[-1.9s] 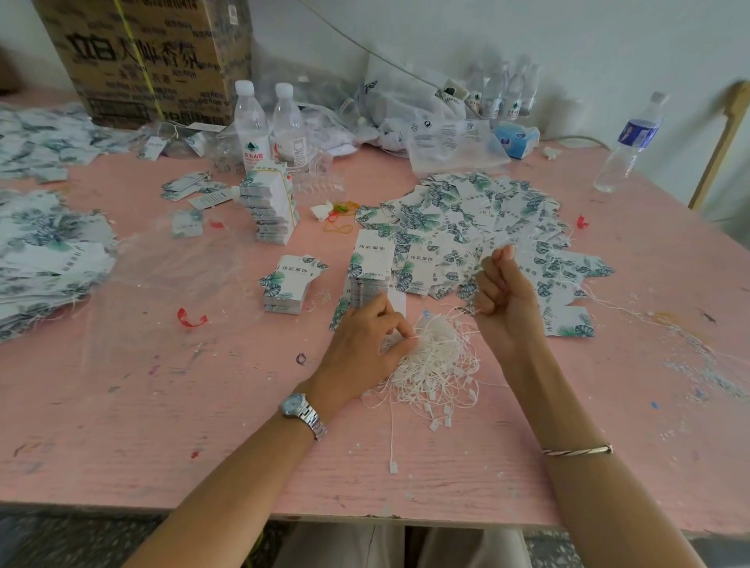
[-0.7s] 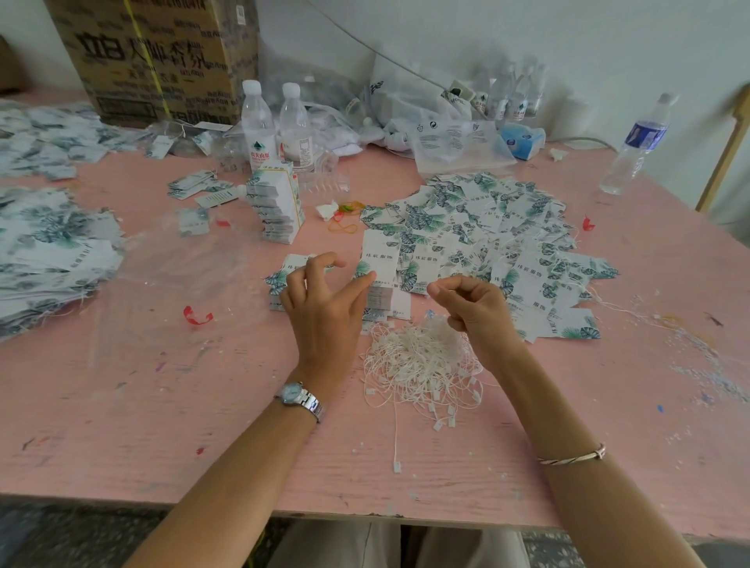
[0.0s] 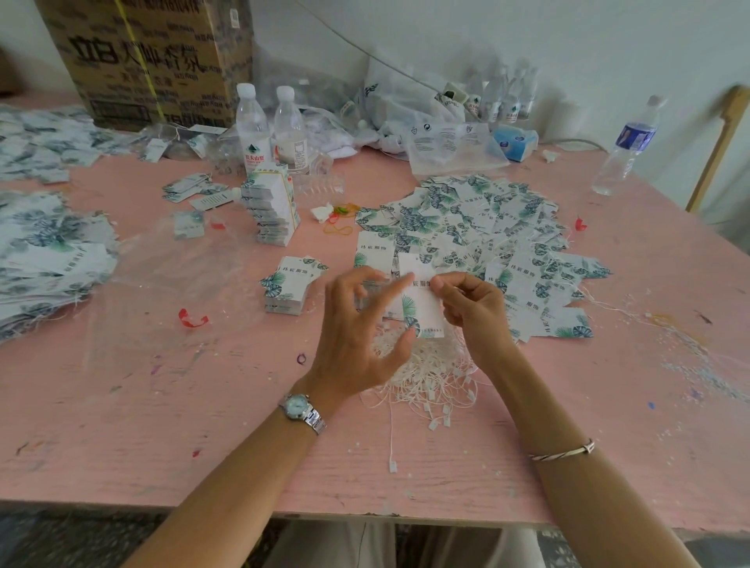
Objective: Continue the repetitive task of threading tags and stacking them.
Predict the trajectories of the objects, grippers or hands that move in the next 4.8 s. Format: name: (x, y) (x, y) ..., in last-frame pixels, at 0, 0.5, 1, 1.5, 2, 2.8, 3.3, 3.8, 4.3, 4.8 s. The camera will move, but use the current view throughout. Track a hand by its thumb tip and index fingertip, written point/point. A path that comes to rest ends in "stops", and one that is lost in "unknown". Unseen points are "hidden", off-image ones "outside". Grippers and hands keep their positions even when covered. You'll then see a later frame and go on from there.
wide leaf-print paper tag: (421, 299) (394, 317) (407, 330) (405, 336) (400, 345) (401, 350) (406, 345) (407, 345) (408, 343) (417, 344)
narrow leaf-print paper tag: (294, 275) (294, 275) (294, 275) (294, 275) (294, 275) (294, 275) (294, 275) (304, 274) (379, 272) (413, 300)
white tag string: (431, 283) (407, 302) (404, 297) (402, 293) (403, 301) (401, 297) (412, 297) (411, 296) (413, 293) hidden
left hand: (412, 322)/(405, 273) (376, 287)/(374, 277) (394, 299)/(390, 289) (403, 306)/(388, 283) (396, 301)/(392, 300) (393, 297)/(389, 294) (302, 299)/(283, 285) (297, 292)/(290, 286) (365, 282)/(363, 284) (397, 311)/(392, 314)
right hand: (435, 281)/(432, 287) (412, 303)/(408, 304) (422, 293)/(411, 297) (417, 310)/(406, 304) (411, 305)/(401, 306) (408, 301)/(403, 304) (413, 293)/(411, 303) (414, 295)/(414, 305) (415, 291)/(413, 304) (430, 288)/(414, 294)

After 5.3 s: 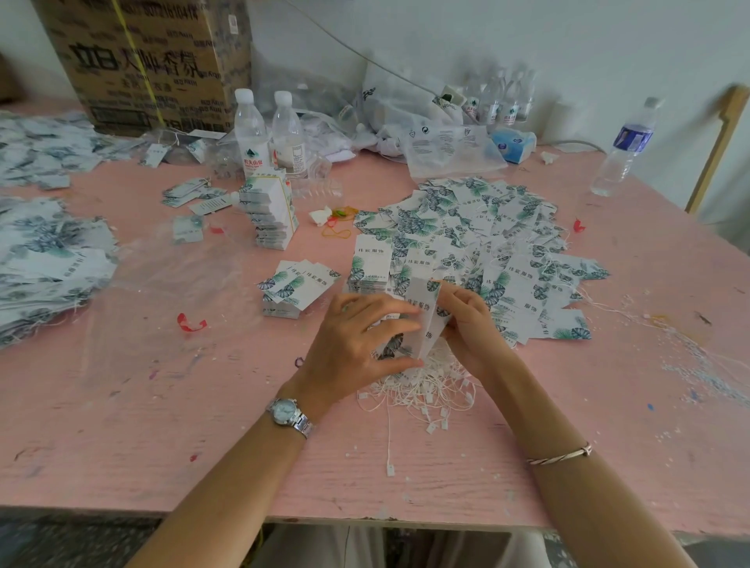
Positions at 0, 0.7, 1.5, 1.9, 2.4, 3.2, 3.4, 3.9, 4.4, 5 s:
wide leaf-print paper tag: (428, 337) (409, 356) (407, 351) (394, 356) (393, 357) (394, 358) (392, 356) (391, 356) (392, 356) (387, 362)
narrow leaf-print paper tag: (417, 314) (394, 342) (391, 341) (383, 342) (375, 345) (382, 345) (382, 346) (381, 344) (381, 344) (378, 352)
left hand: (423, 351)/(410, 318) (398, 302)/(393, 297) (387, 305)/(381, 311) (372, 295)/(371, 297) (371, 293)/(370, 291) (387, 305)/(386, 296) (389, 307)/(389, 297) (389, 307)/(387, 303) stops
right hand: (427, 287)/(412, 295) (403, 308)/(397, 310) (417, 291)/(419, 290) (415, 304)/(409, 299) (426, 295)/(422, 284) (422, 296)/(417, 290) (419, 298)/(412, 285) (417, 297)/(416, 293) (416, 299)/(407, 290) (410, 298)/(401, 303)

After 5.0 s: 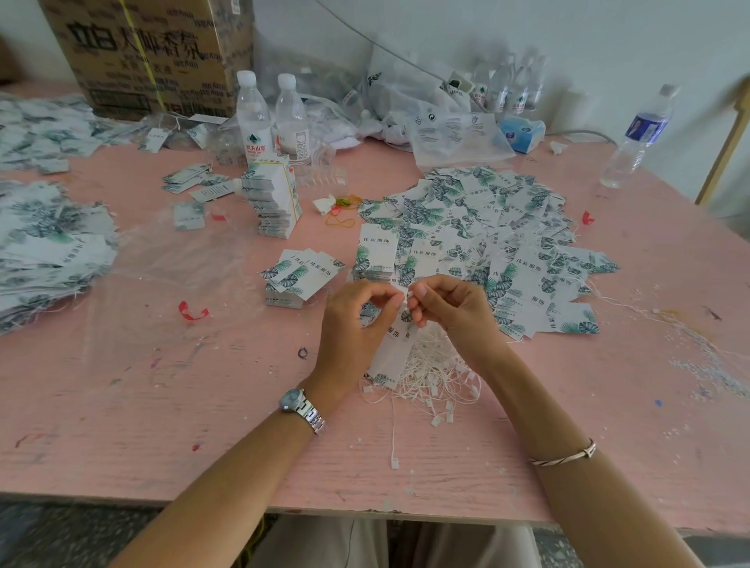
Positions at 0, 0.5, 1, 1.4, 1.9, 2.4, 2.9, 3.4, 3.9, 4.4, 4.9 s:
wide leaf-print paper tag: (393, 354) (392, 353) (390, 359) (384, 362) (393, 363) (404, 346) (394, 326) (397, 293) (495, 245) hidden hidden
narrow leaf-print paper tag: (384, 344) (383, 345) (384, 348) (384, 351) (385, 354) (392, 337) (388, 313) (390, 299) (486, 253) hidden hidden
white tag string: (407, 292) (404, 295) (407, 305) (403, 306) (409, 291) (445, 275) (429, 291) (427, 312) hidden hidden hidden
left hand: (397, 298)/(395, 295) (398, 299)/(396, 297) (405, 309)/(399, 311) (402, 311)/(396, 312) (403, 290)/(398, 291) (400, 306)/(411, 294) (386, 286)/(391, 270) (371, 275)/(360, 267) (384, 295)/(385, 293) (415, 324)/(412, 315) (405, 316)/(402, 314)
right hand: (417, 289)/(407, 294) (412, 293)/(405, 298) (409, 298)/(405, 307) (406, 302)/(403, 309) (421, 283)/(415, 294) (460, 263)/(454, 271) (427, 286)/(427, 292) (418, 291)/(422, 277) (514, 258)/(513, 249) (473, 273)/(473, 263) (429, 311)/(424, 313)

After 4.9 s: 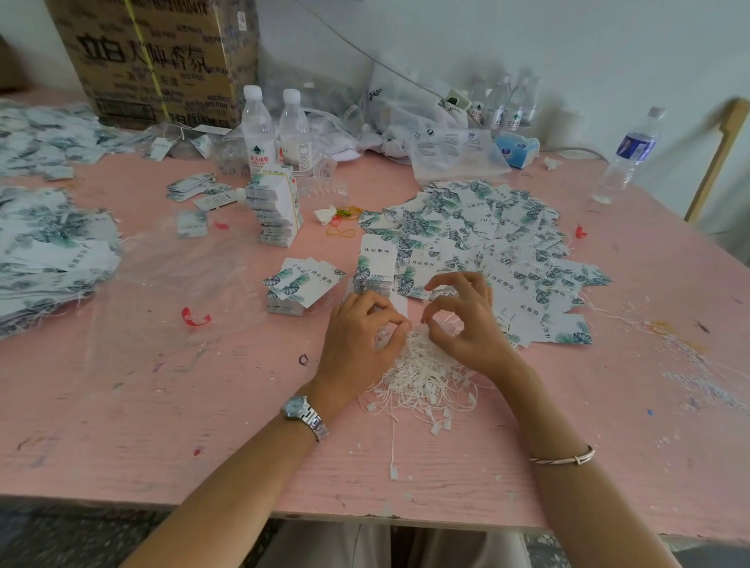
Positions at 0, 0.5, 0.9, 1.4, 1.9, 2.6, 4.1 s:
white tag string: (422, 324) (420, 302) (448, 285) (406, 298) (428, 286) (438, 310) (420, 307)
left hand: (404, 325)/(401, 322) (411, 321)/(407, 320) (418, 320)/(404, 319) (377, 289)/(389, 307) (372, 287)/(382, 311) (423, 334)/(414, 340) (383, 291)/(380, 274)
right hand: (428, 320)/(423, 322) (424, 293)/(426, 296) (457, 274)/(456, 272) (426, 293)/(423, 305) (475, 265)/(474, 287) (445, 276)/(461, 311) (418, 309)/(420, 310)

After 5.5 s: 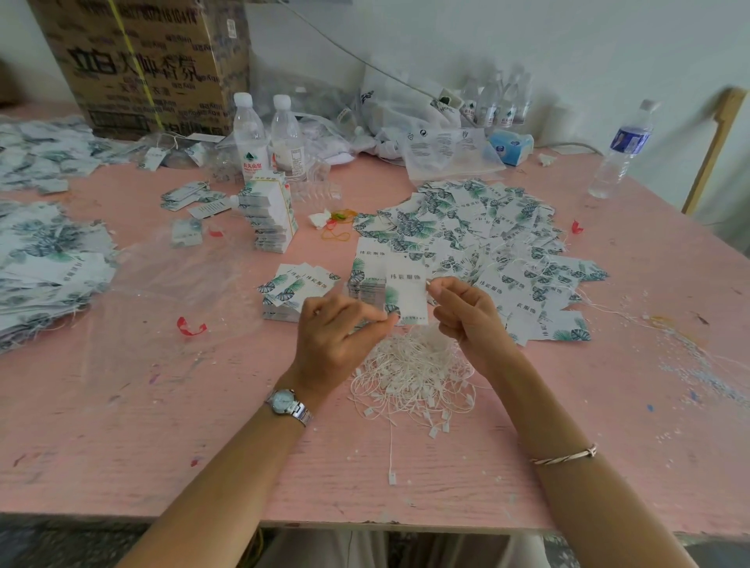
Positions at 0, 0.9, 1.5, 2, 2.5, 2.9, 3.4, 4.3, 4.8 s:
wide leaf-print paper tag: (407, 292) (392, 320) (401, 338) (397, 345) (392, 347) (395, 351) (407, 353) (409, 349) (414, 349)
narrow leaf-print paper tag: (307, 287) (307, 287) (307, 287) (307, 287) (307, 287) (307, 287) (307, 287) (321, 263) (406, 305)
white tag string: (428, 287) (407, 308) (406, 305) (405, 302) (403, 303) (397, 303) (404, 305) (407, 303) hidden
left hand: (391, 307)/(383, 314) (378, 301)/(369, 269) (395, 310)/(391, 291) (398, 310)/(395, 298) (394, 309)/(390, 304) (391, 306)/(385, 304) (334, 280)/(321, 277) (309, 279)/(308, 278) (388, 304)/(376, 317)
right hand: (429, 287)/(426, 291) (410, 309)/(412, 310) (416, 301)/(409, 301) (413, 315)/(405, 310) (410, 298)/(395, 297) (403, 306)/(394, 304) (408, 306)/(404, 309) (412, 302)/(409, 308) (422, 293)/(415, 299)

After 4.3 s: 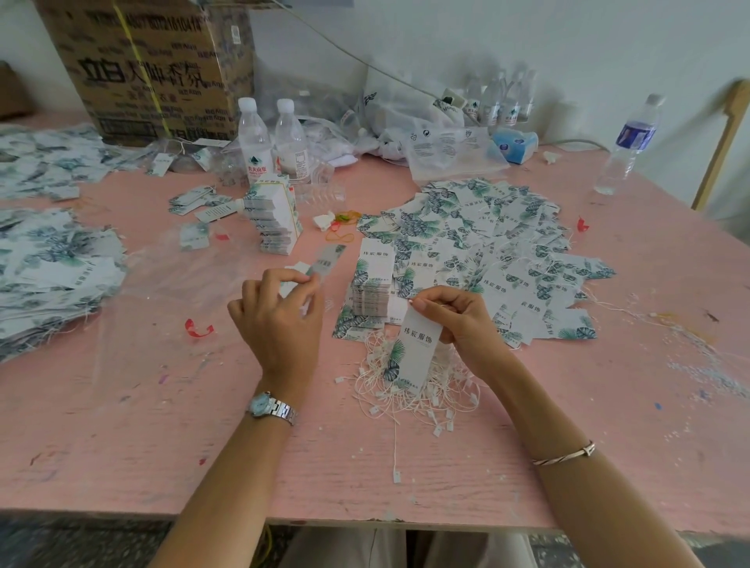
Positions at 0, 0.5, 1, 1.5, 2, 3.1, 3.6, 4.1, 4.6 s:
narrow leaf-print paper tag: (323, 263) (407, 304) (408, 308) (414, 324) (396, 342) (387, 330) (392, 334) (392, 339) (389, 342)
left hand: (313, 280)/(312, 279) (391, 303)/(380, 316) (397, 313)/(394, 320) (414, 325)/(409, 310) (400, 308)/(395, 308) (385, 297)/(383, 294) (396, 308)/(399, 289) (397, 311)/(397, 304) (400, 314)/(398, 309)
right hand: (415, 301)/(412, 307) (425, 292)/(418, 298) (424, 294)/(415, 297) (425, 301)/(419, 304) (412, 308)/(414, 309) (453, 284)/(453, 281) (441, 292)/(430, 274) (418, 300)/(413, 291) (410, 306)/(403, 302)

